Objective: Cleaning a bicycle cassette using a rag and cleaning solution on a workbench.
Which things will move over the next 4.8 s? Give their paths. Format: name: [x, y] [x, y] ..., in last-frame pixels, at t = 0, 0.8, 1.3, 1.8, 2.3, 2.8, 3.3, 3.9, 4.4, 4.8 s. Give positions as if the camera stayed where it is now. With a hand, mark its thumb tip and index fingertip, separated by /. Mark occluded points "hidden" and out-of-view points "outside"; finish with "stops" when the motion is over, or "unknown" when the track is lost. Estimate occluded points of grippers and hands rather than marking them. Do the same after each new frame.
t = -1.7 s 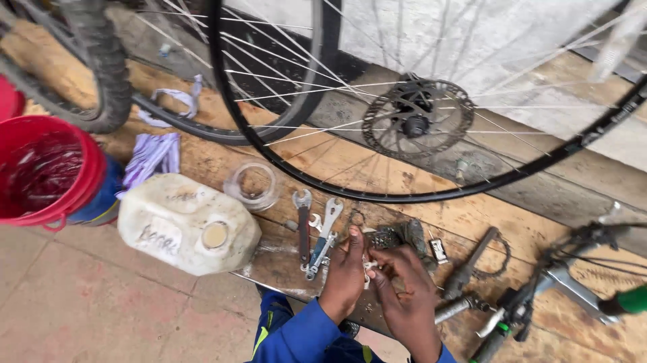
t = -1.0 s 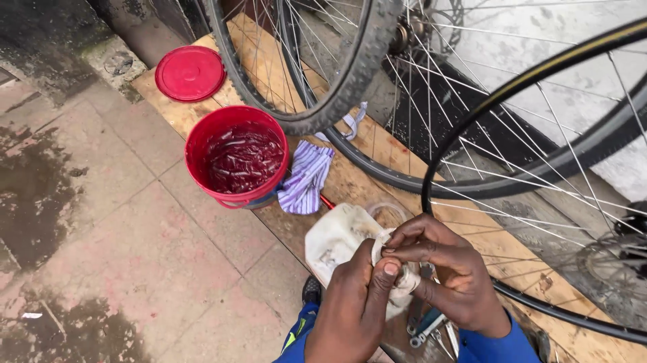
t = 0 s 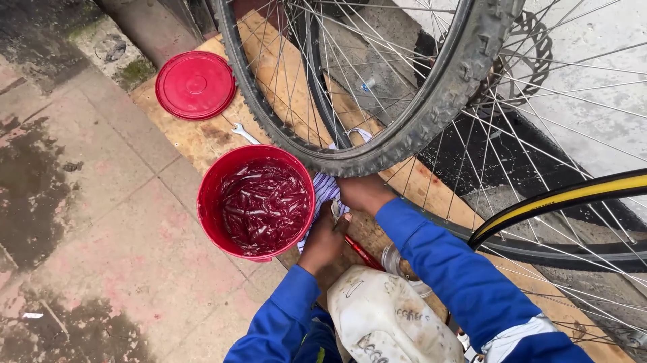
pale lavender cloth strip: [359, 135] [355, 141] [360, 163] [366, 192] [424, 217] [532, 345] outside outside outside outside
dirty beige cloth scrap: [338, 211] [333, 210] [334, 206] [333, 209] [366, 220] outside outside hidden hidden hidden
left hand: [347, 214]/[332, 201] [343, 211]/[331, 203] [344, 208]/[332, 200] [343, 207]/[331, 201] [358, 204]/[378, 198] outside outside outside outside outside
right hand: [340, 192]/[342, 196] [346, 177]/[341, 168] [358, 186]/[360, 175] [376, 211]/[389, 208] [480, 229]/[489, 207] outside outside [454, 340]/[446, 333] outside outside

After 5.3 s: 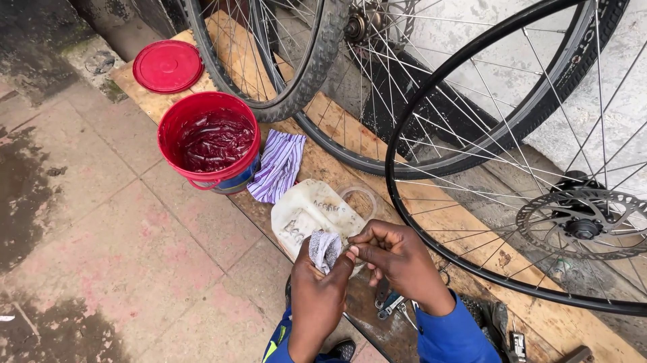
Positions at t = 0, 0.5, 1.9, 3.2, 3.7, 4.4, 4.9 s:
pale lavender cloth strip: [325, 249] [326, 251] [526, 360] [562, 353] [555, 345] outside outside
left hand: [352, 249]/[347, 237] [350, 250]/[338, 232] [503, 319]/[517, 307] [555, 323]/[567, 317] [547, 320]/[569, 332] outside outside
right hand: [351, 249]/[355, 254] [352, 247]/[353, 252] outside/[531, 346] [549, 354]/[552, 334] [551, 350]/[547, 348] outside outside

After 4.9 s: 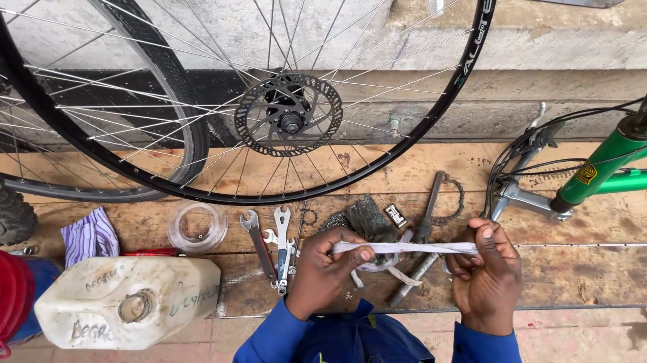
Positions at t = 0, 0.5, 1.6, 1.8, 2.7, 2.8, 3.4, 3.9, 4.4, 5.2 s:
pale lavender cloth strip: [404, 247] [378, 237] [365, 265] [368, 268] [389, 274] [395, 290] [405, 280] [416, 274] [429, 272] [447, 271]
left hand: [370, 250]/[367, 252] [328, 222]/[339, 243] [260, 230]/[267, 248] [278, 234]/[280, 237] [383, 281]/[369, 275] [377, 295]/[360, 272] unknown
right hand: [485, 227]/[470, 226] [420, 235]/[406, 243] [474, 230]/[462, 238] [433, 243]/[440, 227] [406, 259]/[393, 264] [423, 254]/[419, 263] [440, 246]/[444, 258] [452, 244]/[456, 252] [471, 245]/[466, 251] [491, 247]/[489, 254]

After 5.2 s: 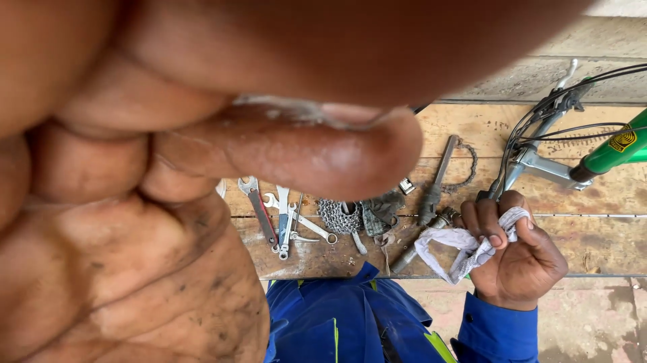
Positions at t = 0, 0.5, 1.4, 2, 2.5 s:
pale lavender cloth strip: [465, 248] [461, 247] [385, 221] [397, 233] [402, 222]
right hand: [519, 224]/[515, 231] [518, 222]/[513, 231] [386, 210]/[375, 214] [392, 222]/[386, 232] [409, 224]/[401, 214]

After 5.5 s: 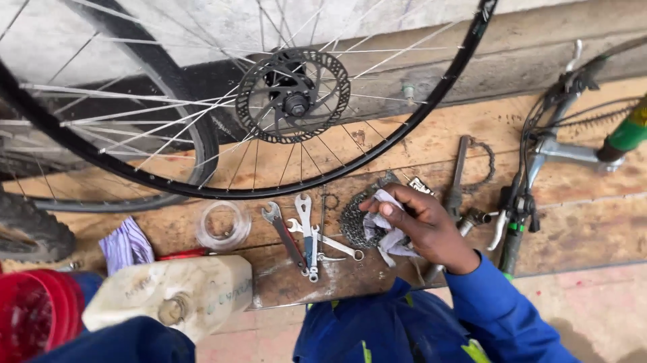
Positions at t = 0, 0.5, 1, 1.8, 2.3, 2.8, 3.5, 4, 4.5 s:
pale lavender cloth strip: [390, 227] [393, 228] [389, 239] [410, 228] [397, 236] [357, 224] [394, 239] [395, 262] [359, 275]
right hand: [385, 206]/[372, 215] [396, 211]/[381, 216] [387, 216]/[371, 218] [402, 213]/[384, 218] [403, 225]/[402, 230] [403, 252]/[390, 240] [426, 224]/[430, 206] [408, 256]/[405, 234] [391, 279]/[404, 293]

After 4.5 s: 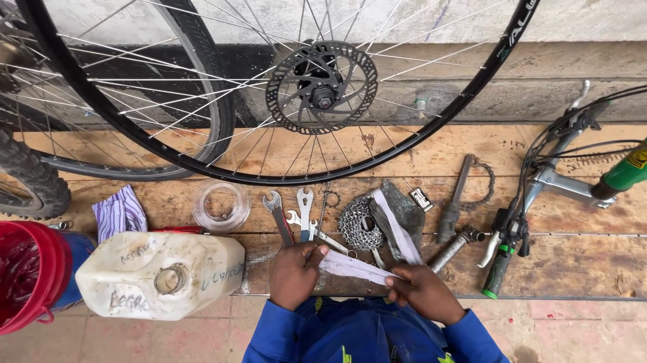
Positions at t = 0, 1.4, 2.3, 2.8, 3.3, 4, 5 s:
pale lavender cloth strip: [354, 268] [353, 257] [361, 260] [365, 258] [370, 259] [374, 262] [371, 252]
left hand: [325, 245]/[311, 266] [359, 250]/[352, 262] [338, 248]/[346, 244] [337, 254]/[350, 247] [344, 255]/[343, 256] [363, 256]/[365, 264] [350, 244]/[341, 245]
right hand: [384, 277]/[395, 292] [363, 255]/[364, 253] [386, 261]/[383, 265] [391, 264]/[392, 257] [397, 259]/[398, 261] [380, 260]/[388, 259] [379, 250]/[383, 251]

